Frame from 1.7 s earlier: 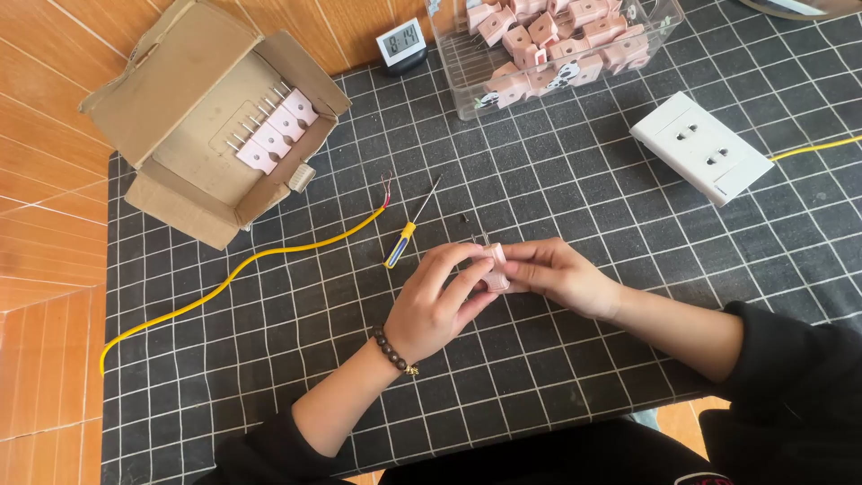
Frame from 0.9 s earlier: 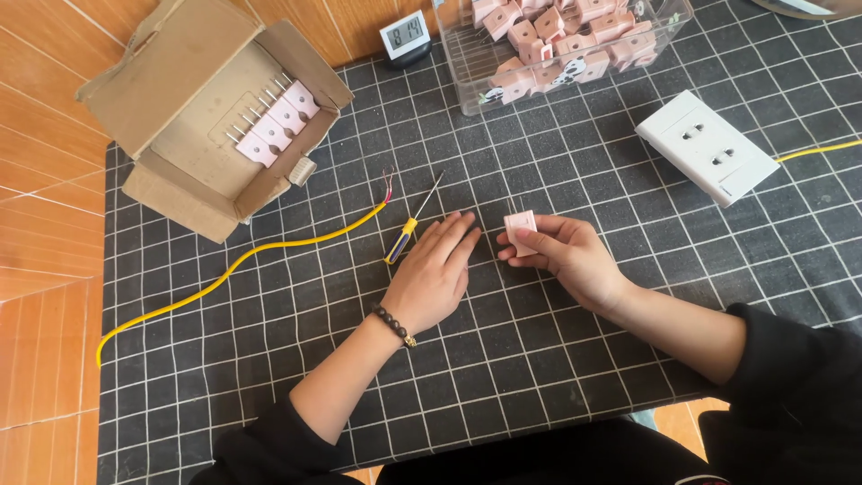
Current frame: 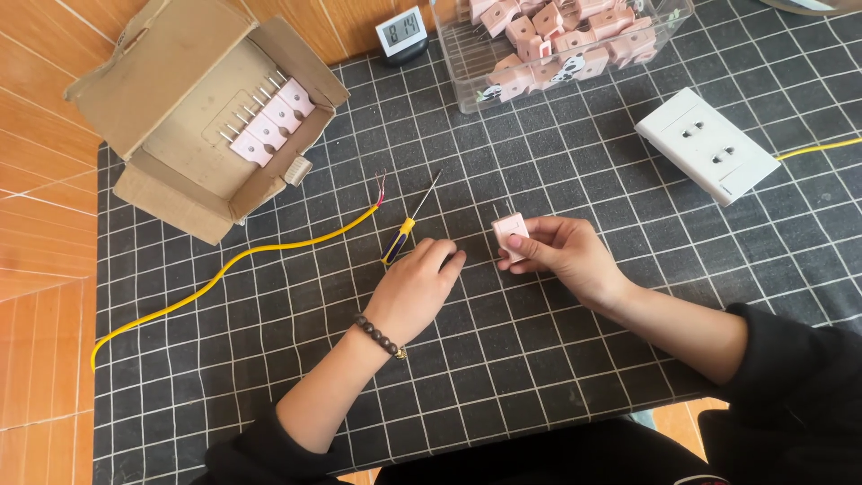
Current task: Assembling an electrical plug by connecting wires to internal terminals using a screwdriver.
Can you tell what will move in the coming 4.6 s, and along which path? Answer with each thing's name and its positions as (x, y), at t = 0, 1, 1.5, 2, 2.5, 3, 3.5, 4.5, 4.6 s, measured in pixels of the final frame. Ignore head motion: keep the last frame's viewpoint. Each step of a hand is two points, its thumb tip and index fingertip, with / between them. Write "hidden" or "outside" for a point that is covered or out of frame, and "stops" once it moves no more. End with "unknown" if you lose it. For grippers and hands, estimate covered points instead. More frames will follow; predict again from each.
pink two-pin plug: (512, 236) (502, 240) (489, 256) (489, 261) (485, 267) (485, 270) (510, 227) (525, 207) (525, 207)
yellow-handled screwdriver: (407, 226) (407, 226) (407, 226) (407, 226) (407, 226) (407, 226) (420, 225) (453, 265) (453, 266)
left hand: (440, 267)/(453, 259) (463, 264)/(466, 261) (480, 274)/(487, 271) (488, 277)/(490, 275) (487, 277)/(469, 225) (472, 259)/(464, 222) (408, 231)/(417, 218) (456, 272)/(447, 264) (456, 272)/(447, 263)
right hand: (506, 239)/(500, 233) (500, 257)/(493, 236) (493, 279)/(483, 254) (490, 288)/(479, 261) (489, 292)/(477, 265) (489, 294)/(478, 271) (513, 240)/(504, 223) (523, 224)/(521, 201) (523, 226)/(520, 201)

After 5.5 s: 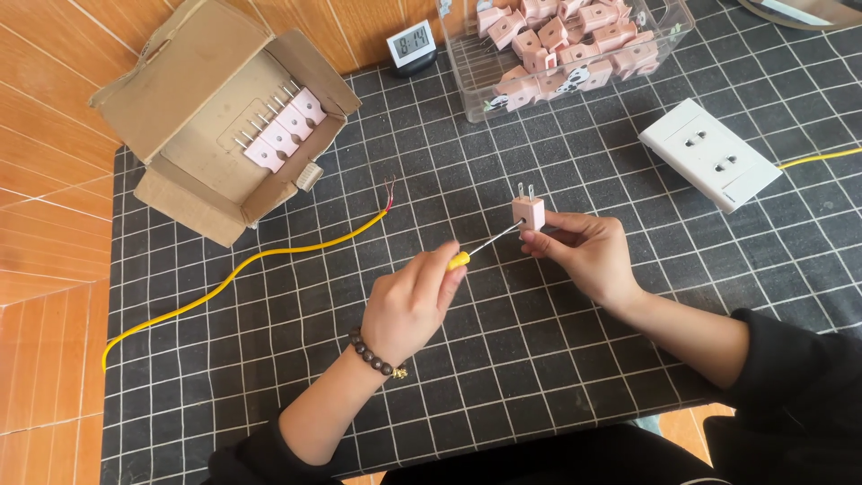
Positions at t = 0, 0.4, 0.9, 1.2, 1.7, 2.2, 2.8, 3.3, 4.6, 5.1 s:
pink two-pin plug: (528, 216) (526, 216) (525, 218) (526, 216) (524, 219) (528, 215) (524, 219) (527, 219) (540, 228) (536, 220)
yellow-handled screwdriver: (461, 259) (461, 256) (459, 261) (464, 259) (454, 256) (464, 260) (456, 260) (463, 261) (469, 284) (463, 282)
left hand: (459, 268)/(455, 250) (466, 268)/(473, 253) (462, 272)/(463, 249) (468, 272)/(483, 258) (445, 261)/(449, 234) (467, 276)/(476, 266) (455, 271)/(449, 249) (464, 273)/(466, 259) (477, 296)/(486, 276) (479, 298)/(483, 259)

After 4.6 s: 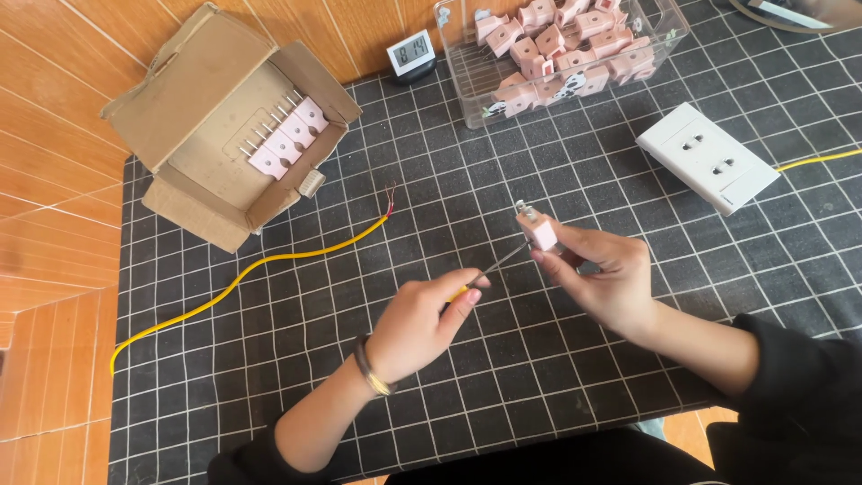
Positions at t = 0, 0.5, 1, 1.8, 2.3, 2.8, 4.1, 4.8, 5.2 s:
pink two-pin plug: (537, 230) (533, 223) (557, 204) (551, 214) (550, 226) (531, 233) (528, 234) (501, 285) hidden
yellow-handled screwdriver: (467, 286) (460, 284) (469, 273) (475, 282) (475, 290) (472, 286) (473, 275) (454, 263) (454, 263)
left hand: (475, 298)/(484, 278) (478, 300)/(481, 262) (470, 286)/(485, 254) (479, 295)/(489, 277) (475, 281)/(510, 295) (478, 297)/(481, 275) (477, 287)/(480, 269) (501, 295)/(502, 270) (247, 174)/(241, 159)
right hand: (530, 252)/(534, 216) (528, 243)/(529, 208) (542, 218)/(540, 200) (535, 236)/(531, 203) (534, 241)/(543, 207) (535, 252)/(536, 226) (529, 253)/(530, 223) (499, 300)/(491, 274) (507, 287)/(491, 256)

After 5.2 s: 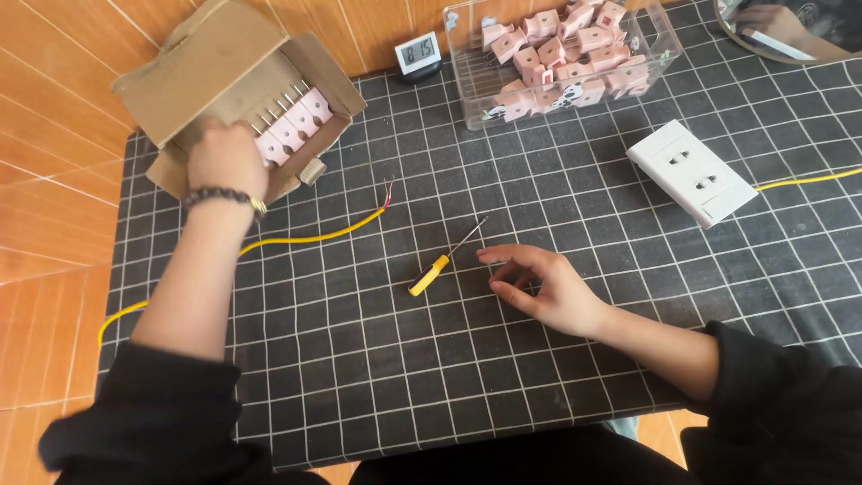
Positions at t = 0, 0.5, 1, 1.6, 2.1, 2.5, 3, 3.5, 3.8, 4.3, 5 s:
yellow-handled screwdriver: (442, 263) (442, 263) (442, 263) (442, 263) (442, 263) (442, 263) (442, 263) (420, 243) (436, 238) (443, 256) (439, 253)
pink two-pin plug: (516, 100) (516, 100) (516, 100) (526, 98) (534, 96) (553, 151) (510, 271) (516, 231) (513, 229) (530, 239) (517, 232)
left hand: (249, 159)/(244, 145) (240, 138)/(234, 147) (296, 143)/(277, 124) (571, 79)/(533, 92) (552, 97)/(514, 117) (549, 193)/(556, 171) (464, 291)/(474, 268) (405, 244)/(404, 217) (440, 258)/(435, 236) (443, 273)/(451, 255) (430, 269)/(446, 255)
right hand: (494, 283)/(480, 253) (494, 282)/(481, 264) (495, 278)/(485, 264) (496, 285)/(488, 280) (497, 286)/(488, 282) (531, 230)/(490, 266) (514, 241)/(487, 241) (537, 224)/(504, 202) (535, 227)/(505, 197) (527, 244)/(510, 224) (535, 224)/(502, 209)

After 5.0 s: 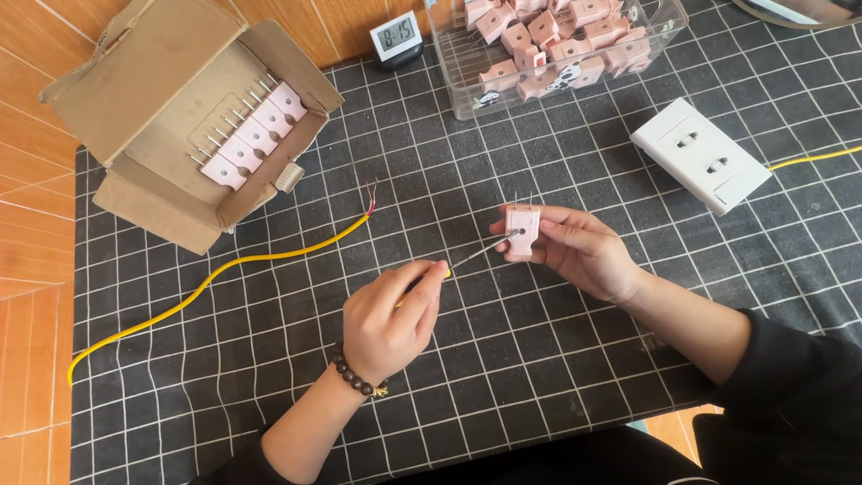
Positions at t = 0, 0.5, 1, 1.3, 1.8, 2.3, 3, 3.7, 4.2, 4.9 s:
yellow-handled screwdriver: (443, 272) (444, 280) (439, 285) (436, 280) (434, 287) (431, 267) (434, 274) (429, 268) stops
left hand: (430, 282)/(447, 266) (433, 287)/(453, 269) (428, 275)/(447, 278) (443, 287)/(440, 251) (427, 272)/(448, 288) (426, 275)/(440, 259) (410, 267)/(430, 256) (419, 265)/(427, 246) (405, 261)/(424, 253) (428, 274)/(427, 240)
right hand: (541, 222)/(502, 206) (528, 236)/(509, 214) (524, 259)/(512, 219) (524, 247)/(511, 207) (518, 263)/(505, 218) (520, 242)/(511, 207) (519, 246)/(509, 208) stops

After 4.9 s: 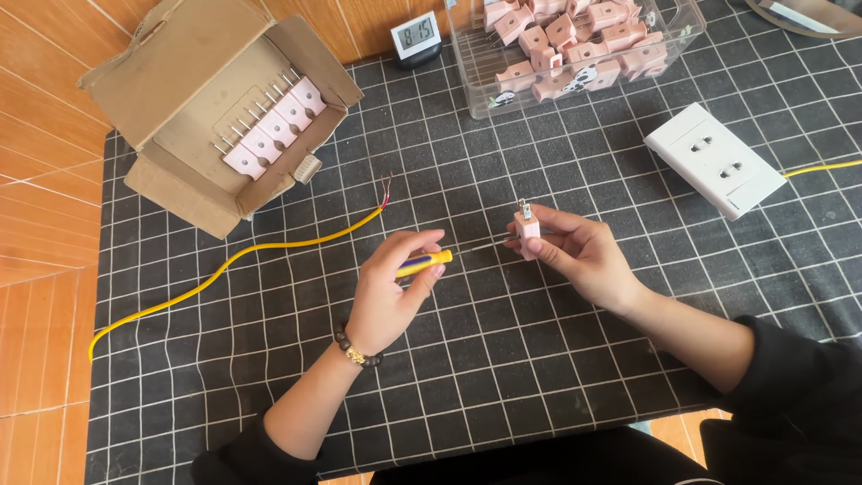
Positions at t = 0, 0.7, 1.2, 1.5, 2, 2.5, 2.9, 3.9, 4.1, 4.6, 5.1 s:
pink two-pin plug: (527, 234) (528, 235) (528, 233) (529, 234) (546, 210) (577, 190) (577, 190) (577, 190) (577, 190) (571, 195) (563, 202)
right hand: (528, 243)/(521, 205) (526, 243)/(518, 208) (526, 242)/(518, 208) (526, 240)/(518, 209) (544, 228)/(540, 189) (577, 226)/(562, 220) (558, 238)/(546, 229) (548, 218)/(547, 212) (563, 211)/(555, 202) (567, 204)/(560, 174) (562, 211)/(557, 179)

